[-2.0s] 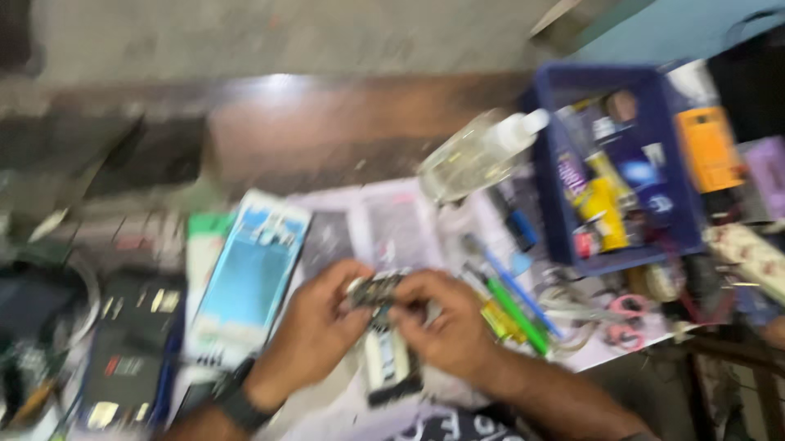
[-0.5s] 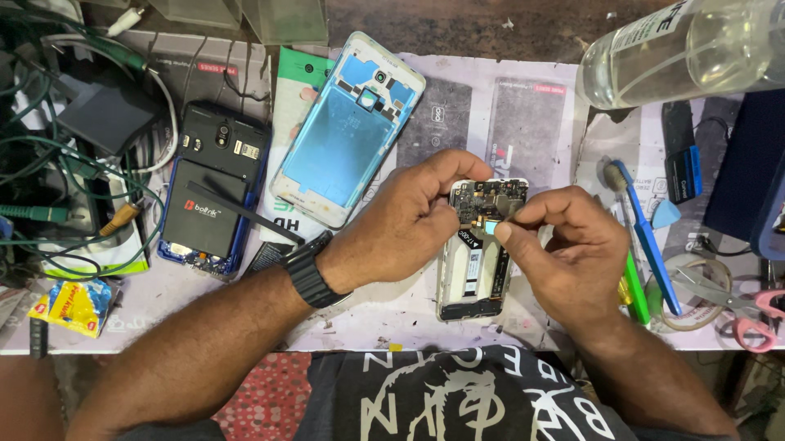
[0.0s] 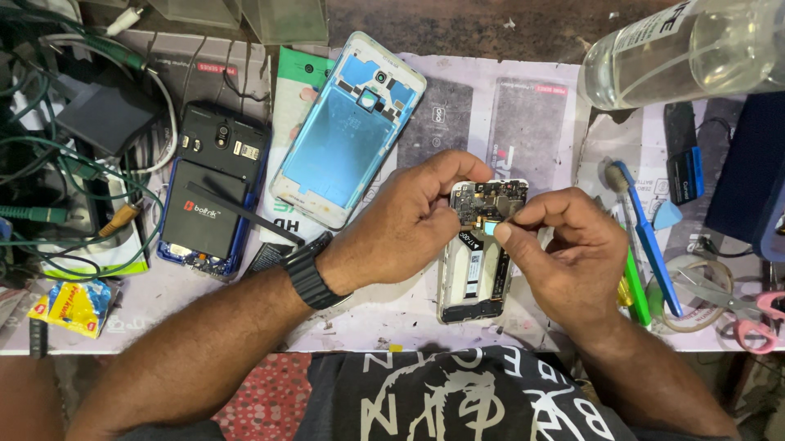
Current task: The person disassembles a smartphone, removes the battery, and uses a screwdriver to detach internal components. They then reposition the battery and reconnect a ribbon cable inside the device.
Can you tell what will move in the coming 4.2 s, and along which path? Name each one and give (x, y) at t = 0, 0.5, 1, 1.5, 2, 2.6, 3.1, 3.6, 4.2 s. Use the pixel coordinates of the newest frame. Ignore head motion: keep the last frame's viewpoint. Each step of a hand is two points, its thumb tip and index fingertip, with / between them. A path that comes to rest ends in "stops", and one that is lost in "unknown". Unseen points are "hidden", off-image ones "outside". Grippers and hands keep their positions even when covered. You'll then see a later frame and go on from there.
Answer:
opened white smartphone with exposed circuit board: (481, 250) (480, 250) (476, 253) (477, 253) (478, 252) (477, 255) (476, 253) (488, 271) (499, 278)
left hand: (449, 216)/(486, 183) (467, 221)/(487, 186) (465, 222)/(485, 190) (464, 223)/(483, 190) (466, 223)/(484, 190) (456, 219)/(481, 191) (459, 220)/(476, 183) (470, 234)/(488, 194) (486, 246)/(496, 219)
right hand: (504, 229)/(521, 216) (502, 230)/(520, 215) (499, 233)/(516, 217) (498, 235)/(515, 222) (498, 238)/(515, 222) (516, 225)/(542, 190) (510, 226)/(553, 163) (493, 246)/(517, 171) (516, 257)/(533, 206)

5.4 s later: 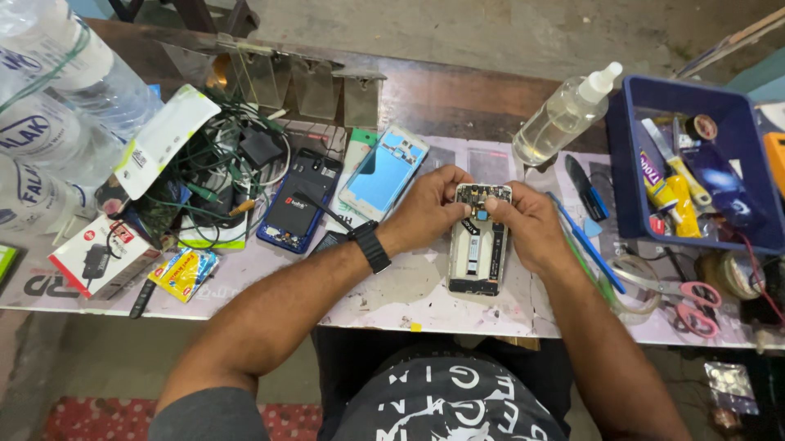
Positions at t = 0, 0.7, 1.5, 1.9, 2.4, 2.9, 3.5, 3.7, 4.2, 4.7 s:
opened white smartphone with exposed circuit board: (478, 239) (468, 220) (468, 219) (476, 236) (477, 240) (477, 249) (466, 245) stops
flat black phone battery: (329, 245) (329, 245) (329, 245) (329, 245) (329, 245) (329, 245) (329, 245) (329, 258) (345, 289) (492, 186)
left hand: (467, 208)/(473, 189) (456, 200)/(460, 188) (456, 197)/(458, 186) (437, 169)/(426, 152) (371, 126)/(367, 116) (373, 124)/(367, 116) (379, 109)/(375, 107) (386, 110)/(381, 107) (396, 119)/(388, 114) (442, 161)/(438, 175)
right hand: (491, 200)/(484, 197) (486, 216)/(479, 202) (502, 198)/(497, 189) (490, 228)/(480, 208) (491, 233)/(479, 211) (489, 239)/(485, 198) (394, 283)/(385, 261) (343, 283)/(324, 268) (347, 290)/(344, 281) (508, 195)/(515, 183)

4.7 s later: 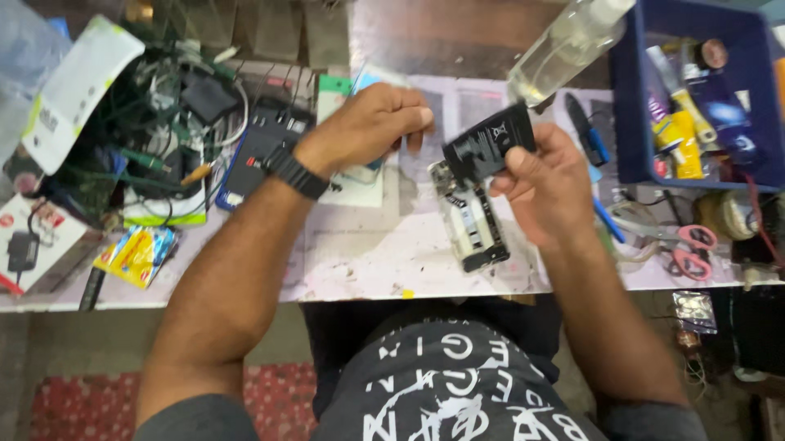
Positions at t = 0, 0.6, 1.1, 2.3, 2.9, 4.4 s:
flat black phone battery: (489, 145) (468, 155) (449, 125) (446, 129) (449, 132) (497, 186)
left hand: (432, 117)/(427, 134) (451, 168)/(455, 159) (435, 146)/(443, 127) (433, 143)/(441, 126) (434, 147)/(443, 129) (484, 199)/(485, 196)
right hand: (511, 157)/(519, 142) (483, 198)/(501, 149) (470, 236)/(492, 180) (452, 280)/(479, 218) (457, 265)/(474, 214) (468, 205)/(507, 169)

